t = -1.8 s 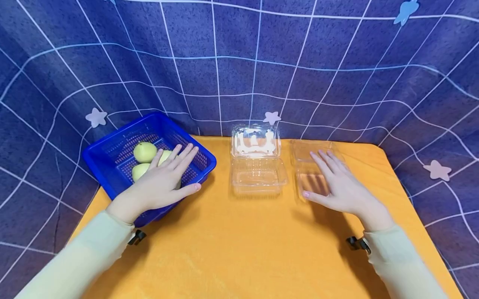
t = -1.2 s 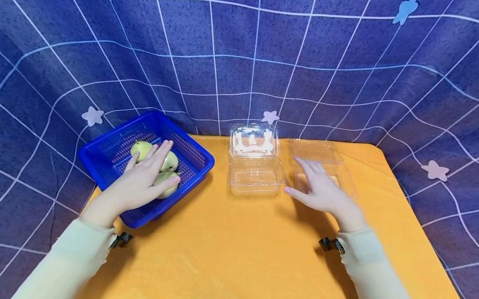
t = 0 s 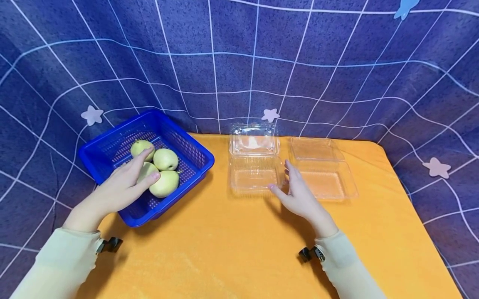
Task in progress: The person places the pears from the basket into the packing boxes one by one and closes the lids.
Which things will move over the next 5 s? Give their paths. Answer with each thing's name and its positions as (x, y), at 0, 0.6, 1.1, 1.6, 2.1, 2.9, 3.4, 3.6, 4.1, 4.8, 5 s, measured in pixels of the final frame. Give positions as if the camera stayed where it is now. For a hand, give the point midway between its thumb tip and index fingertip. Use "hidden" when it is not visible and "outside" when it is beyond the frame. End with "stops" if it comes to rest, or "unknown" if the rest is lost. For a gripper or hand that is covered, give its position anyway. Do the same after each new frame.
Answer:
left hand: (152, 160) (147, 160) (145, 156) (135, 151) (131, 155) (140, 164) (141, 168) (146, 167) (152, 167) stops

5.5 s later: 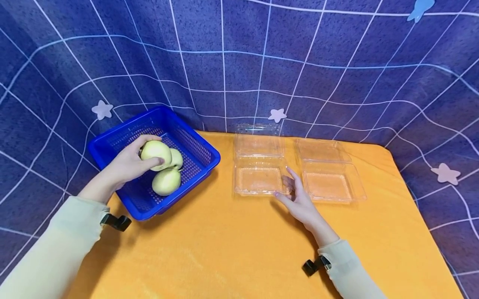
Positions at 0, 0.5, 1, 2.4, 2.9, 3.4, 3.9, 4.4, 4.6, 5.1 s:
pale green pear: (156, 155) (164, 152) (170, 147) (214, 150) (229, 158) (236, 161) (245, 164) (257, 168) (259, 169) (263, 170)
left hand: (158, 149) (163, 143) (166, 141) (212, 146) (228, 154) (235, 157) (245, 160) (257, 164) (260, 165) (263, 165)

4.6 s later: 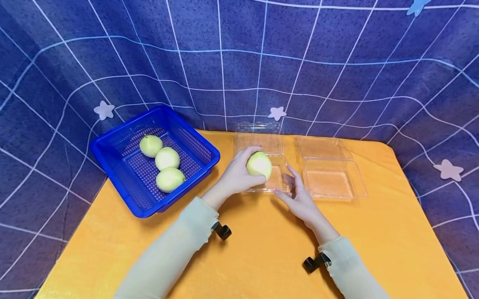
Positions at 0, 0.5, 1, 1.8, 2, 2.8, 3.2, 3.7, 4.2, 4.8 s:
pale green pear: (258, 167) (263, 168) (267, 169) (271, 172) (271, 174) stops
left hand: (259, 163) (262, 164) (266, 164) (270, 167) (270, 169) (272, 171) (273, 171) (272, 171) (269, 170) (268, 168)

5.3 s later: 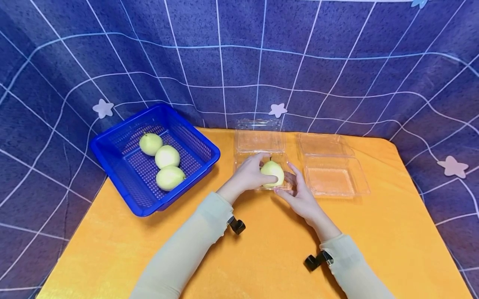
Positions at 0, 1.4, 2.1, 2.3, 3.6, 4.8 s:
left hand: (269, 166) (257, 163) (207, 154) (192, 150) (156, 135) (162, 145)

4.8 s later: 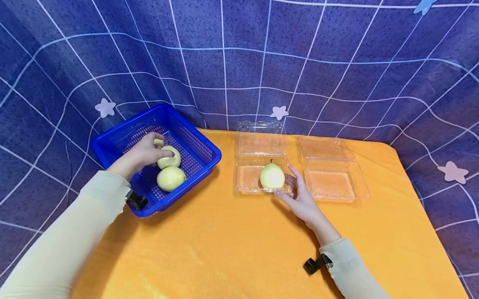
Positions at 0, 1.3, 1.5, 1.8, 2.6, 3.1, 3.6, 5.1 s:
left hand: (164, 145) (170, 148) (172, 149) (173, 149) stops

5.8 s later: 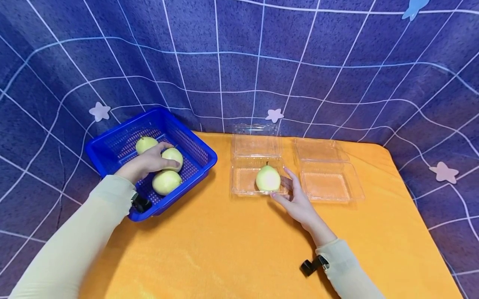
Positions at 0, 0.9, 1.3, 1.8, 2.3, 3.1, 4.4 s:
pale green pear: (171, 160) (167, 156) (166, 154) (168, 149) (172, 144) (186, 142) (216, 148)
left hand: (171, 155) (168, 150) (167, 147) (168, 141) (171, 136) (184, 134) (214, 140)

